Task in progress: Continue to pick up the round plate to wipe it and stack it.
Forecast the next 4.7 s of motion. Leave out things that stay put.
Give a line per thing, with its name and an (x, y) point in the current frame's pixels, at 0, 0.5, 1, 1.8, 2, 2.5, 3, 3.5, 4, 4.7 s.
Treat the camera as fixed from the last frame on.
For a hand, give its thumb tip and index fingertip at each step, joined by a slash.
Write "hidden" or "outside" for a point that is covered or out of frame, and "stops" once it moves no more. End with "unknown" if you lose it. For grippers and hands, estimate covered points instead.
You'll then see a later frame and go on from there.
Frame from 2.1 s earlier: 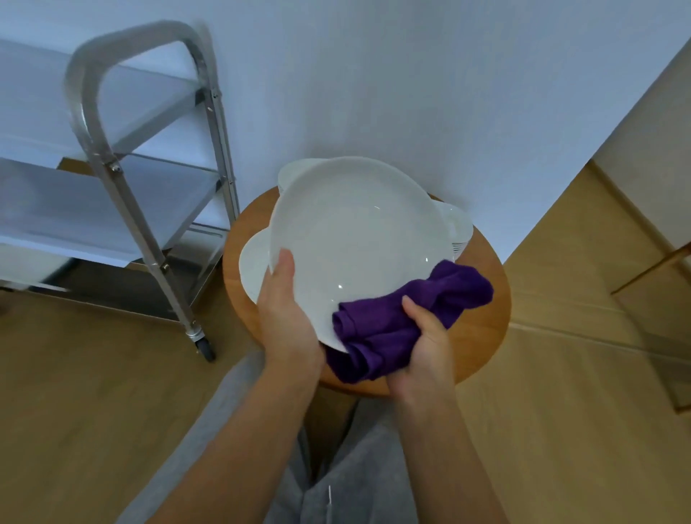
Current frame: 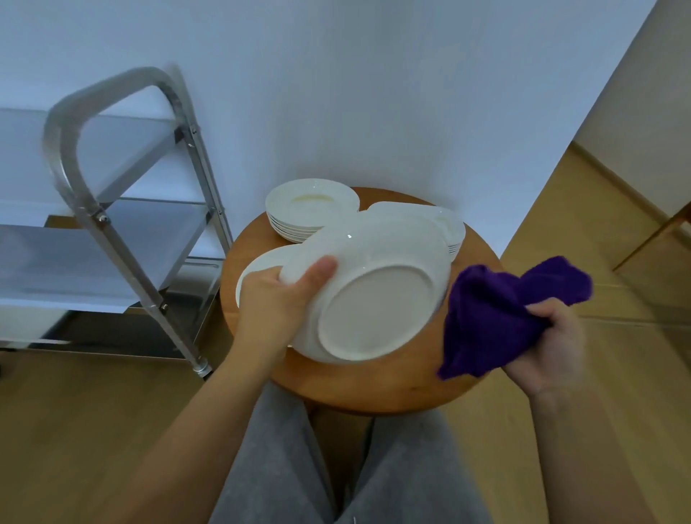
purple cloth: (502, 316) (448, 226) (367, 314) (412, 285) (394, 292) (430, 354) (396, 339) (381, 310) (377, 302) (365, 253)
round white plate: (369, 290) (383, 285) (372, 272) (369, 282) (362, 260) (383, 290) (330, 293) (302, 294) (309, 294) (300, 319)
left hand: (333, 253)/(318, 263) (328, 246)/(340, 269) (292, 265)/(323, 280) (288, 265)/(306, 276) (322, 266)/(321, 284) (380, 348)/(349, 330) (253, 291)/(261, 297) (234, 294)/(239, 300) (242, 293)/(238, 301) (291, 214)/(279, 218)
right hand: (521, 304)/(518, 280) (413, 237)/(416, 216) (320, 329)/(326, 289) (382, 273)/(423, 236) (375, 270)/(389, 265) (418, 296)/(419, 276) (375, 303)/(379, 292) (366, 288)/(378, 275) (362, 279)/(373, 265) (349, 240)/(361, 229)

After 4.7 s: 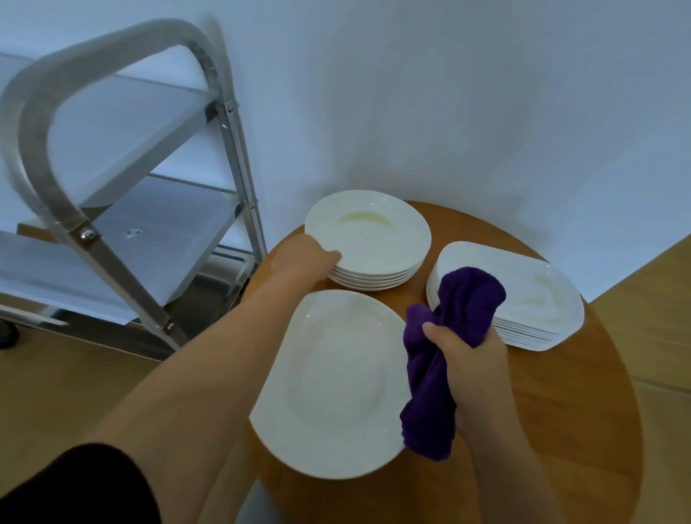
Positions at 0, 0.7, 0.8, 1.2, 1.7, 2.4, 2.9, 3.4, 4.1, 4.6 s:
purple cloth: (443, 351) (463, 367) (465, 375) (530, 519) outside outside outside outside outside outside
round white plate: (368, 231) (369, 240) (378, 259) (423, 416) outside outside outside outside (427, 513) outside
left hand: (336, 246)/(318, 245) (315, 262)/(318, 252) (315, 279)/(319, 270) (317, 370)/(316, 381) (328, 448)/(344, 437) (317, 504)/(335, 512) (321, 481)/(377, 457) outside (274, 515)/(282, 414) (340, 447)/(363, 409)
right hand: (419, 322)/(441, 312) (455, 324)/(469, 322) (464, 319)/(473, 320) (506, 448)/(514, 420) outside outside/(349, 467) outside outside (477, 523)/(485, 480) outside/(573, 523)

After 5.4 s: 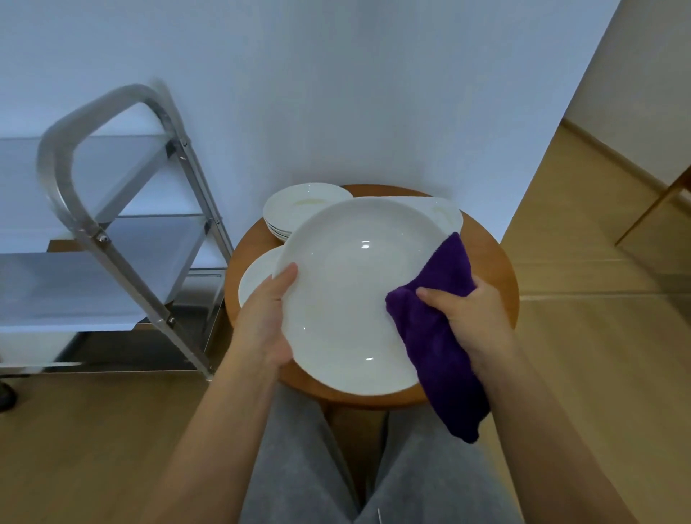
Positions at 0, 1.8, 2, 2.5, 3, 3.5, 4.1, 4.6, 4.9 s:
purple cloth: (437, 333) (354, 311) (397, 311) (403, 332) (408, 353) (470, 277) (411, 287) (373, 352) (395, 332)
round white plate: (367, 296) (342, 253) (356, 272) (377, 271) (393, 270) (352, 281) (367, 298) (354, 293) (293, 280)
left hand: (305, 266)/(304, 261) (256, 246)/(286, 262) (273, 256)/(297, 268) unknown
right hand: (415, 282)/(429, 272) (334, 341)/(340, 287) (392, 291)/(423, 240) unknown

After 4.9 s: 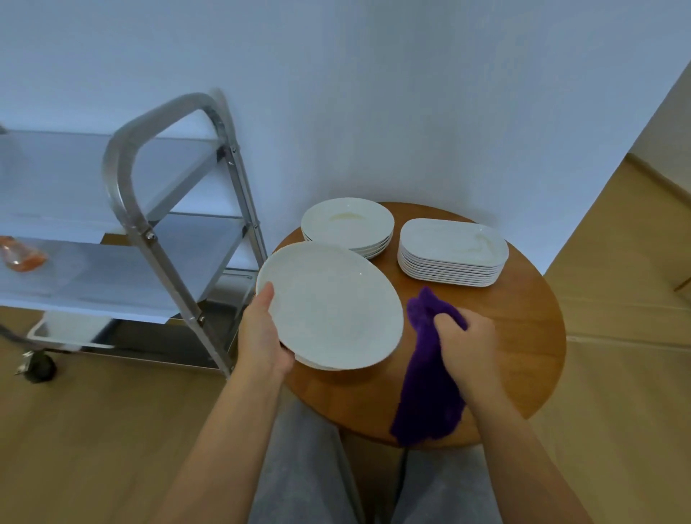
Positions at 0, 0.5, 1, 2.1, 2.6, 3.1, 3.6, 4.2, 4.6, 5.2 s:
purple cloth: (430, 370) (418, 362) (407, 348) (416, 308) (419, 301) (458, 367) (540, 429) (454, 326) (396, 378) (413, 408)
round white plate: (348, 223) (348, 223) (348, 223) (349, 203) (352, 194) (413, 256) (429, 375) (420, 394) (415, 392) (431, 407)
left hand: (275, 283)/(283, 278) (270, 292)/(265, 292) (282, 304)/(276, 300) (311, 237)/(311, 235) (310, 230)/(310, 231) (360, 285)/(365, 307) (359, 328)/(358, 326) (345, 343)/(359, 334) (343, 344)/(364, 332) (351, 338)/(379, 342)
right hand: (430, 318)/(424, 327) (426, 312)/(426, 303) (415, 302)/(412, 297) (418, 279)/(413, 280) (424, 259)/(419, 257) (459, 298)/(458, 296) (529, 338)/(529, 338) (421, 343)/(439, 294) (356, 395)/(346, 342) (387, 462)/(358, 402)

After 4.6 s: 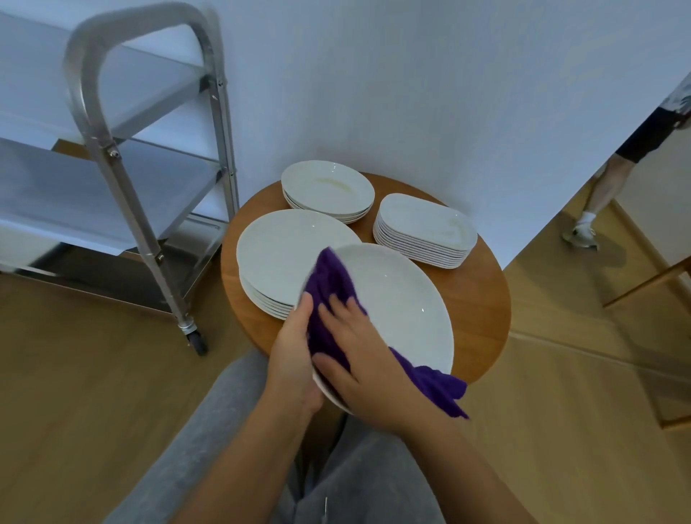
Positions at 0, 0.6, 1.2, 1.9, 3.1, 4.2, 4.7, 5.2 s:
purple cloth: (356, 330) (368, 358) (416, 293) (357, 347) (413, 344) (427, 347) (445, 348) (465, 348)
round white plate: (377, 330) (388, 343) (381, 320) (358, 260) (387, 277) (364, 319) (408, 307) (383, 268)
left hand: (310, 291)/(332, 284) (319, 287)/(345, 294) (312, 267)/(323, 262) (287, 257)/(295, 251) (323, 271)/(316, 260) (317, 241)/(326, 249) (359, 204)/(351, 235) (339, 182)/(326, 222)
right hand: (315, 340)/(314, 290) (335, 402)/(316, 347) (389, 288)/(398, 241) (354, 307)/(377, 316) (412, 307)/(435, 308) (409, 312)/(429, 298) unknown

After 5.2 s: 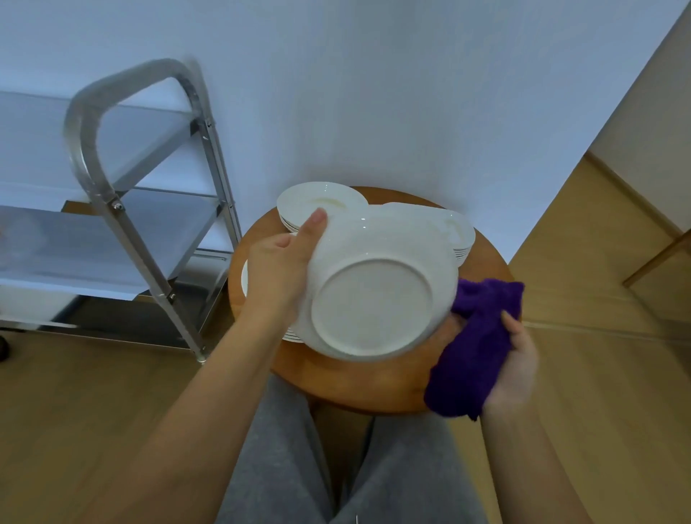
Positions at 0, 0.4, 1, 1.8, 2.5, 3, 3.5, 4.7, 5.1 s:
purple cloth: (473, 348) (424, 272) (399, 297) (387, 392) (407, 367) (395, 340) (384, 333) (385, 284) (392, 287)
round white plate: (375, 283) (396, 277) (365, 259) (415, 285) (341, 271) (310, 273) (309, 279) (309, 287) (309, 287)
round white plate: (321, 202) (321, 202) (321, 202) (321, 202) (321, 202) (321, 202) (321, 202) (326, 180) (325, 146)
left hand: (325, 205)/(319, 244) (320, 242)/(346, 255) (281, 239)/(300, 250) (410, 309)/(356, 324) (274, 275)/(282, 271) (256, 281)/(256, 280) (254, 269)/(245, 270) (292, 219)/(291, 214) (289, 193)/(291, 190)
right hand: (487, 308)/(469, 296) (407, 247)/(420, 218) (389, 311)/(391, 287) (489, 245)/(432, 246) (427, 279)/(426, 280) (401, 253)/(405, 251) (388, 238)/(394, 237) (395, 216)/(387, 220) (415, 211)/(417, 214)

